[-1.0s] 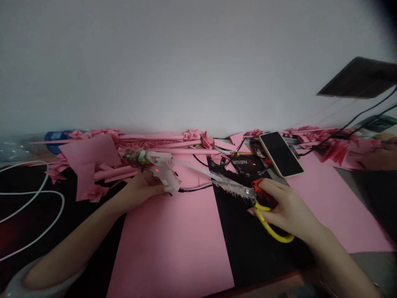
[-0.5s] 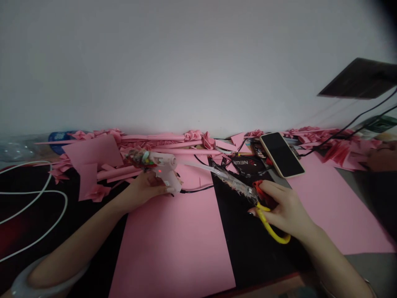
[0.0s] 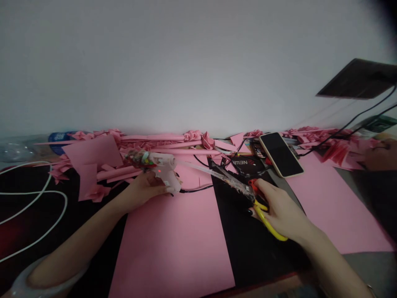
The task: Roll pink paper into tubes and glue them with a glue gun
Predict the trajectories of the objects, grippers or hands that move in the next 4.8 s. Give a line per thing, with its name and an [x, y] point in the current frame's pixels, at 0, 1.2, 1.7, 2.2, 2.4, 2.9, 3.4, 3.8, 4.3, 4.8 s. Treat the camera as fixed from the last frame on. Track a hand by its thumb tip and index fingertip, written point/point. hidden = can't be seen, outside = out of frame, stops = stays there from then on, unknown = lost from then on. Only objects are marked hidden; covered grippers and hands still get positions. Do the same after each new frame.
white hot glue gun: [164, 167] [167, 170] [168, 170] [167, 165] [167, 165] [167, 165] [171, 169] [181, 175] [204, 184] [233, 188]
scissors with yellow and red handles: [253, 198] [249, 206] [244, 201] [261, 183] [256, 184] [258, 170] [226, 146] [223, 149] stops
left hand: [174, 186]/[176, 177] [175, 189]/[178, 180] [175, 191]/[178, 179] [175, 185]/[176, 178] [175, 186]/[176, 177] [175, 186]/[177, 180] [178, 190]/[180, 182] [188, 200]/[191, 187] [204, 224]/[209, 191] [181, 223]/[192, 206]
right hand: [248, 206]/[258, 199] [247, 216]/[253, 205] [239, 210]/[251, 206] [252, 194]/[261, 193] [248, 195]/[261, 194] [249, 178]/[260, 185] [229, 148]/[230, 141] [230, 171]/[224, 165] [199, 201]/[194, 200] [247, 194]/[239, 176]

